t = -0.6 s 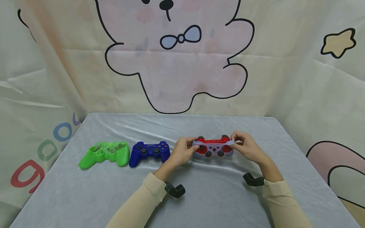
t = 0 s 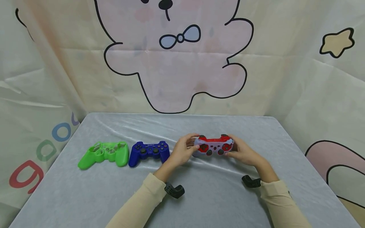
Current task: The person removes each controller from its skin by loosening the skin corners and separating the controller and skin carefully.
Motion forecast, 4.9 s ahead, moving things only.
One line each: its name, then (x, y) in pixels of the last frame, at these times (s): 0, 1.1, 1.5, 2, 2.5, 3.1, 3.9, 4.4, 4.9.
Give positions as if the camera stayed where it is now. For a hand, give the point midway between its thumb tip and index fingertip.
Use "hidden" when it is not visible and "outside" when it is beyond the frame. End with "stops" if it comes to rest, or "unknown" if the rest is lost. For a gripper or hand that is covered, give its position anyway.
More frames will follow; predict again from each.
left hand: (202, 141) (203, 144) (204, 147) (201, 149) (202, 146) (201, 151) (200, 147) stops

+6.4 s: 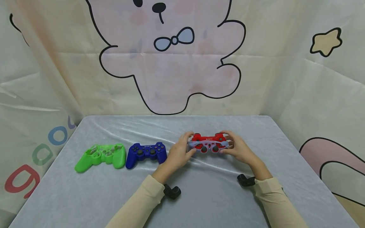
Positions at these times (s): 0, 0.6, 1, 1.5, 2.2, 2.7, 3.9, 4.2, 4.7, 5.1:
left hand: (199, 143) (206, 151) (206, 151) (206, 151) (206, 150) (207, 151) (201, 147) stops
right hand: (223, 142) (221, 143) (219, 143) (219, 144) (219, 143) (219, 145) (216, 145) (218, 146) (220, 151) (218, 150)

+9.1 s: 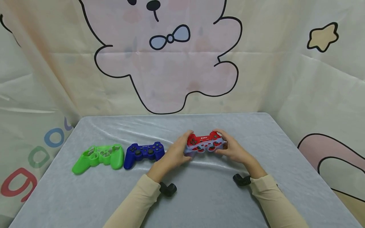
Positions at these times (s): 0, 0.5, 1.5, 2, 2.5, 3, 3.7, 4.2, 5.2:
right hand: (217, 141) (218, 142) (218, 146) (220, 149) (220, 148) (218, 149) (217, 149) (212, 146) (212, 148)

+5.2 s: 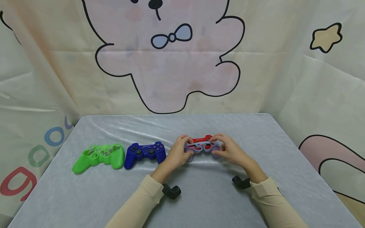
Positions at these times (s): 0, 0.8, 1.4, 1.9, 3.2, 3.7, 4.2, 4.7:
right hand: (214, 149) (217, 152) (219, 150) (219, 150) (220, 144) stops

